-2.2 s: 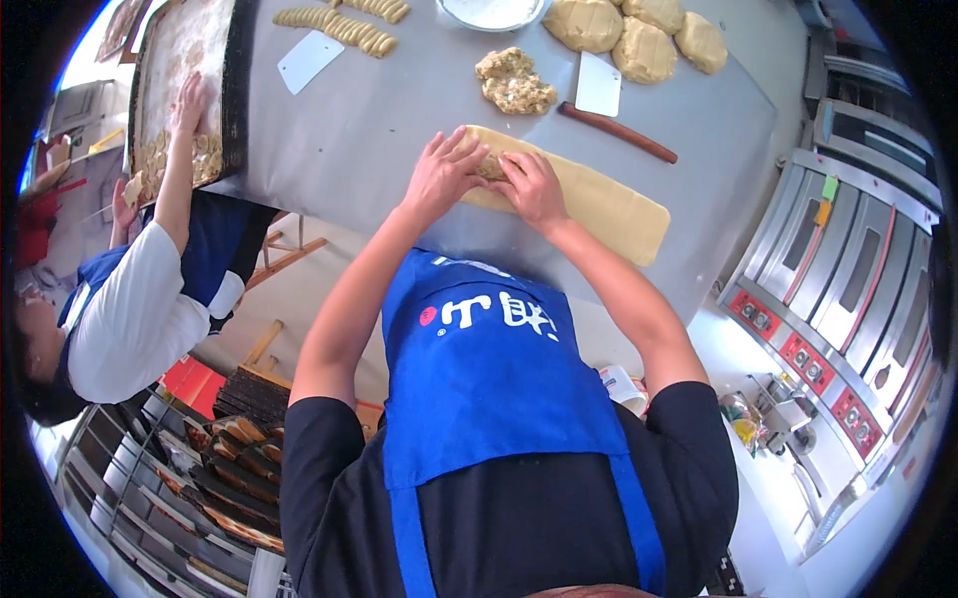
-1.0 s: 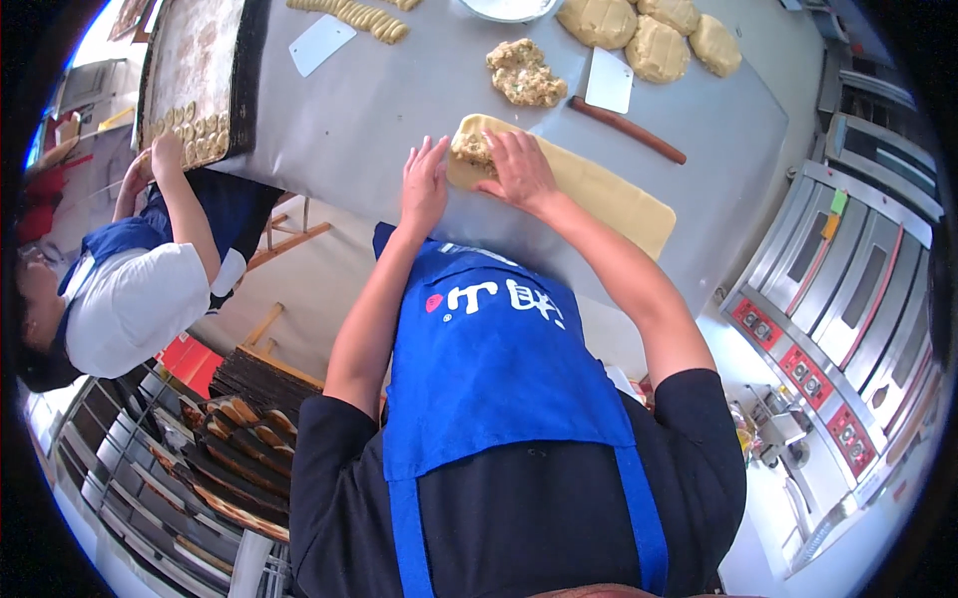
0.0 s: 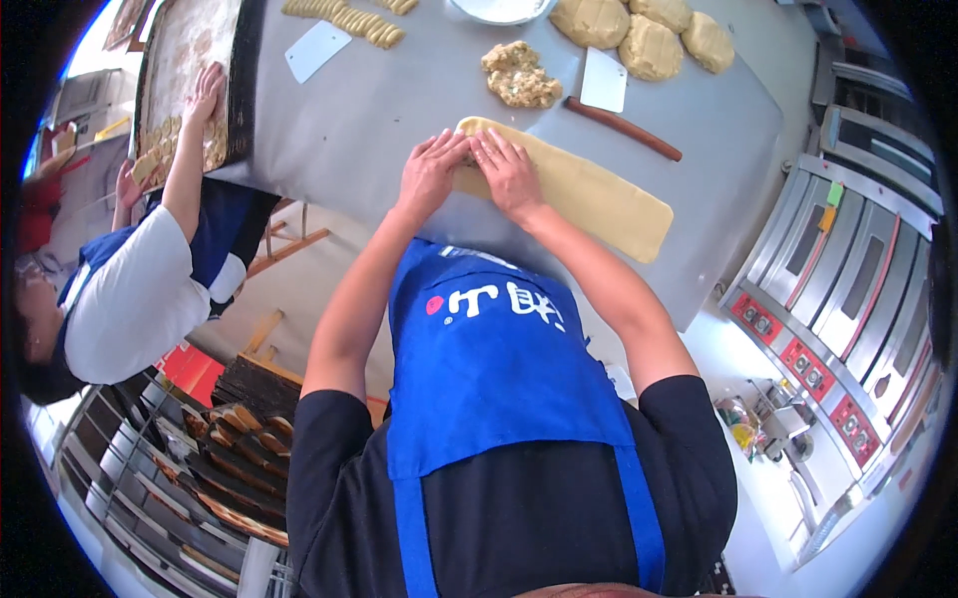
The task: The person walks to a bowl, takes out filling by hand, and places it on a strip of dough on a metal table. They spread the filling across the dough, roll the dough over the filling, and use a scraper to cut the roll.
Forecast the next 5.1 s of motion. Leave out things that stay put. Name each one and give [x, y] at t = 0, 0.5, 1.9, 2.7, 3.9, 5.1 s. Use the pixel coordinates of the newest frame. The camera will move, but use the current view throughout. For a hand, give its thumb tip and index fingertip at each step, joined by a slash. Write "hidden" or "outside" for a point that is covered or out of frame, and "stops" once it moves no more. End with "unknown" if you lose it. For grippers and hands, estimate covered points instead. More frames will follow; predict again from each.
chunky filling log: [473, 152] [492, 157] [495, 162] [519, 167] [531, 182] [554, 168]
handful of chunky filling: hidden hidden [580, 109] [548, 175] [585, 204] [581, 177]
left hand: [461, 161]/[471, 137] [479, 168]/[482, 142] [432, 171]/[431, 159] [526, 187]/[543, 153] [577, 211]/[590, 194] [546, 182]/[570, 166]
right hand: [483, 170]/[475, 142] [512, 180]/[506, 150] [580, 101]/[564, 82] [559, 189]/[564, 162] [601, 215]/[600, 190] [603, 206]/[602, 187]

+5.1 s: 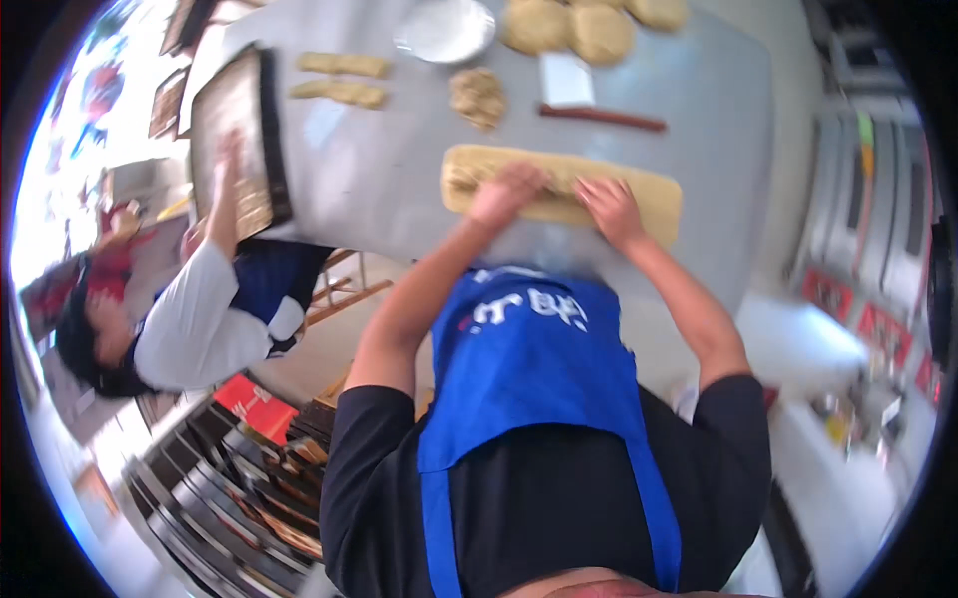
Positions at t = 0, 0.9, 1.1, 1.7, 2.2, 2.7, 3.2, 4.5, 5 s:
chunky filling log: [524, 182] [474, 179] [474, 179] [474, 179] [474, 179] [527, 181] [527, 189] [534, 185] [540, 191]
handful of chunky filling: hidden hidden hidden [493, 83] [537, 92] [590, 193] [585, 197] [605, 197] [615, 205]
left hand: [528, 198]/[545, 177] [410, 228]/[405, 210] [385, 234]/[379, 220] [472, 140]/[464, 108] [482, 151]/[479, 117] [570, 202]/[574, 174] [571, 204]/[579, 188] [596, 204]/[605, 184] [604, 210]/[611, 190]
right hand: [585, 207]/[578, 189] [453, 101]/[468, 79] [459, 102]/[482, 81] [478, 81]/[483, 82] [527, 76]/[526, 81] [598, 213]/[611, 184] [599, 212]/[596, 185] [612, 208]/[614, 190] [626, 211]/[626, 195]

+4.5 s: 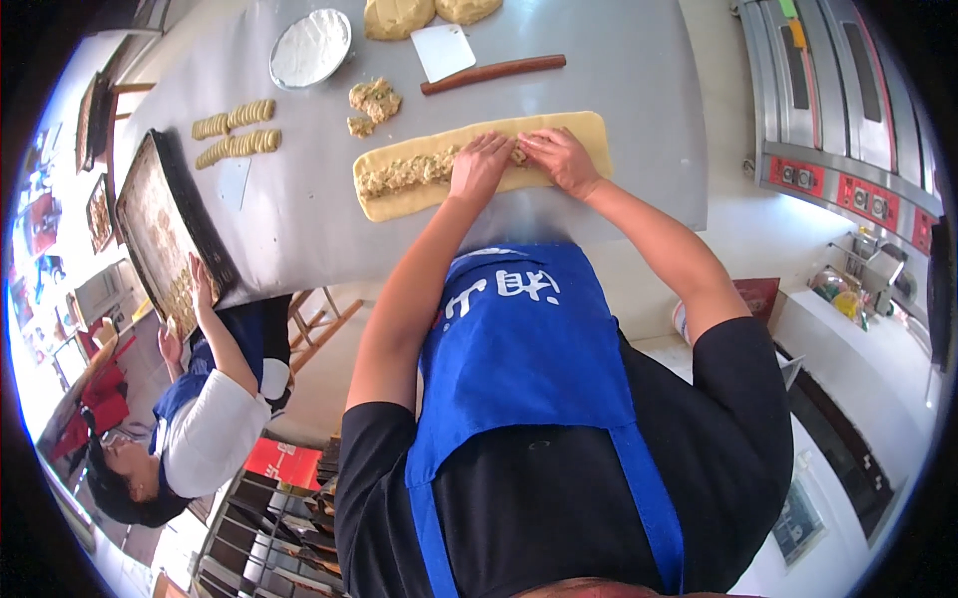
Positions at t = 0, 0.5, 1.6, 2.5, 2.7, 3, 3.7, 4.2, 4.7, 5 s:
chunky filling log: [446, 166] [456, 169] [461, 169] [465, 169] [465, 169] [465, 169] [485, 157] [478, 158] [482, 161] [485, 166]
lump of chunky filling: [373, 103] [373, 103] [373, 103] [365, 101] [462, 76] [595, 114] [586, 144] hidden hidden hidden
left hand: [513, 163]/[513, 138] [523, 165]/[523, 142] [392, 222]/[353, 211] [305, 254]/[281, 255] [311, 234]/[280, 232] [367, 200]/[331, 189] [421, 194]/[384, 174] [413, 202]/[383, 180] [570, 154]/[572, 129] [590, 163]/[596, 140]
right hand: [530, 161]/[524, 142] [547, 158]/[540, 142] [461, 188]/[466, 152] [354, 113]/[351, 92] [437, 67]/[436, 59] [587, 123]/[580, 86] [590, 158]/[580, 131] [559, 150]/[540, 127] [589, 159]/[586, 139] [615, 157]/[620, 124]

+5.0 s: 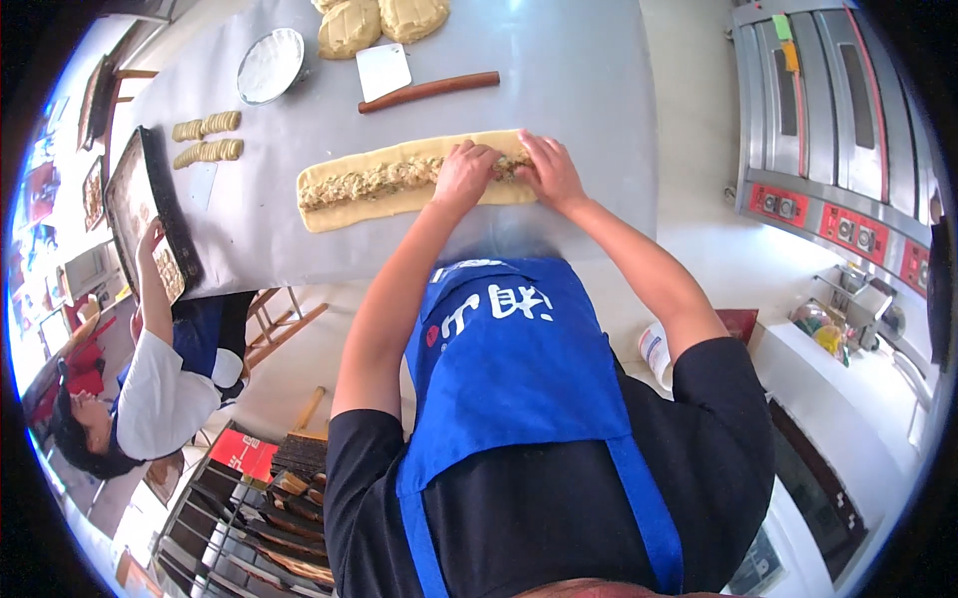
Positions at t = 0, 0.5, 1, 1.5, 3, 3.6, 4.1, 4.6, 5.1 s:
chunky filling log: [415, 175] [420, 181] [420, 171] [417, 174] [422, 171] [407, 185] [404, 180] [365, 204] [342, 209]
left hand: [492, 175]/[499, 152] [518, 184]/[517, 156] [527, 182]/[528, 138] [530, 172]/[526, 141] [422, 215]/[401, 193] [346, 269]/[334, 259] [325, 277]/[320, 266] [292, 316]/[286, 307] [286, 323]/[290, 317]
right hand: [516, 168]/[521, 134] [537, 178]/[529, 152] [549, 175]/[550, 146] [551, 175]/[555, 148] [490, 189]/[495, 158] [443, 208]/[453, 170] [398, 207]/[407, 173] [356, 238]/[358, 195] [333, 247]/[340, 216]

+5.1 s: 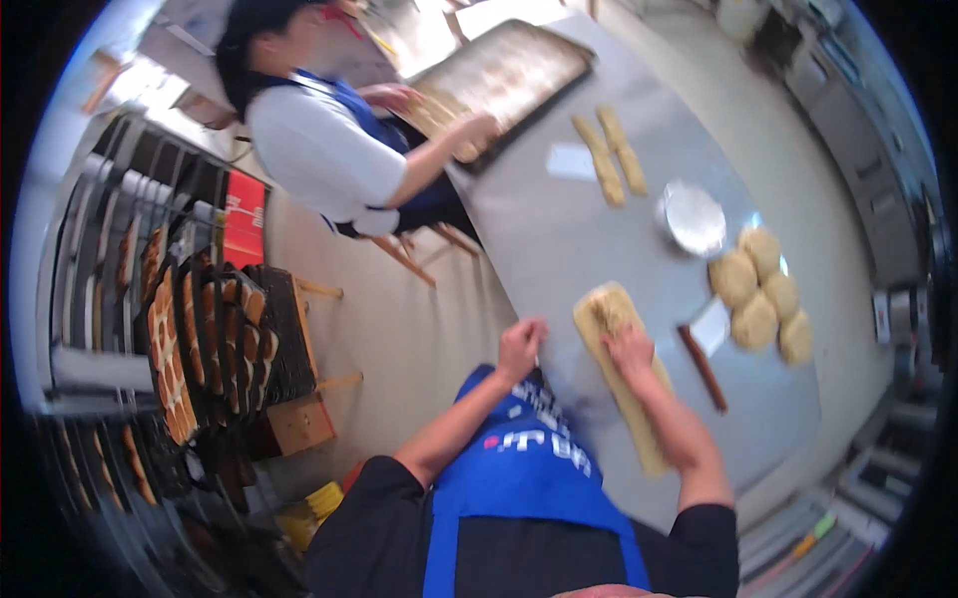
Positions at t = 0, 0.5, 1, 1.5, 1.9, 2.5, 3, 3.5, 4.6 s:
chunky filling log: [617, 326] [616, 309] [614, 308] [646, 341] [663, 357] [679, 377] [686, 387] [686, 387] [646, 352]
left hand: [538, 326]/[542, 326] [534, 318]/[538, 311] [543, 291]/[547, 284] [606, 288]/[616, 274] [625, 324]/[647, 295] [655, 369]/[685, 346] [658, 374]/[672, 345] [633, 363]/[633, 338] [555, 250]/[559, 252]
right hand: [599, 339]/[623, 334] [596, 312]/[623, 301] [587, 297]/[614, 289] [647, 349]/[659, 345] [681, 426]/[685, 423] [692, 452]/[702, 450] [680, 441]/[711, 436] [695, 450]/[714, 451] [634, 334]/[660, 326]

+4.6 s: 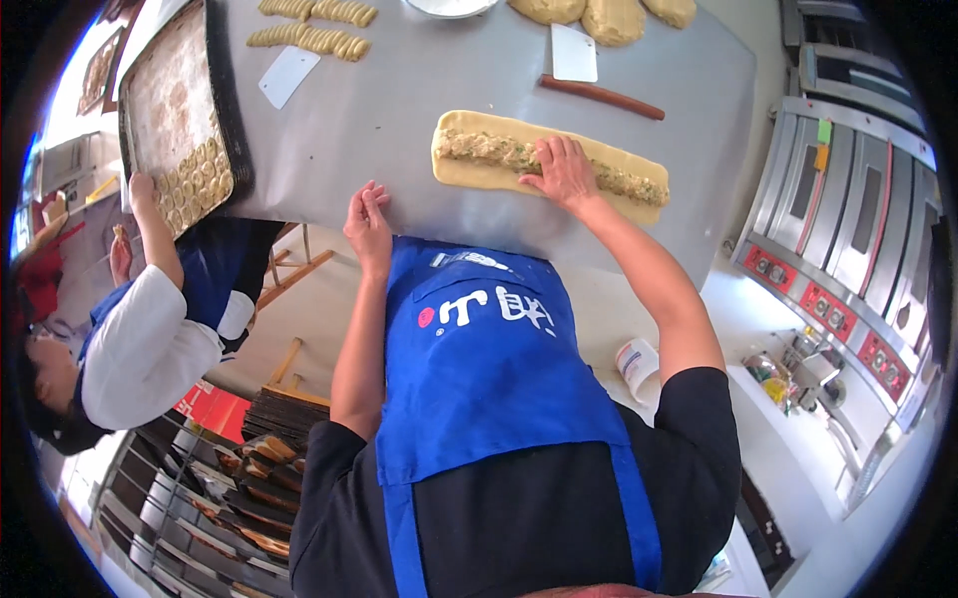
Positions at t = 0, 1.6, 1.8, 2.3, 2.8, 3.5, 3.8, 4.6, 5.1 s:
left hand: [368, 192]/[374, 184] [395, 188]/[398, 175] [414, 155]/[412, 140] [369, 188]/[382, 175] [478, 195]/[476, 166] [598, 221]/[611, 180] [593, 230]/[599, 186] [535, 215]/[526, 177] [478, 201]/[460, 182]
right hand: [523, 170]/[542, 139] [429, 175]/[443, 129] [428, 170]/[439, 125] [430, 236]/[419, 182] [534, 235]/[548, 182] [610, 230]/[626, 203] [597, 225]/[613, 196] [605, 230]/[616, 198] [662, 220]/[683, 215]

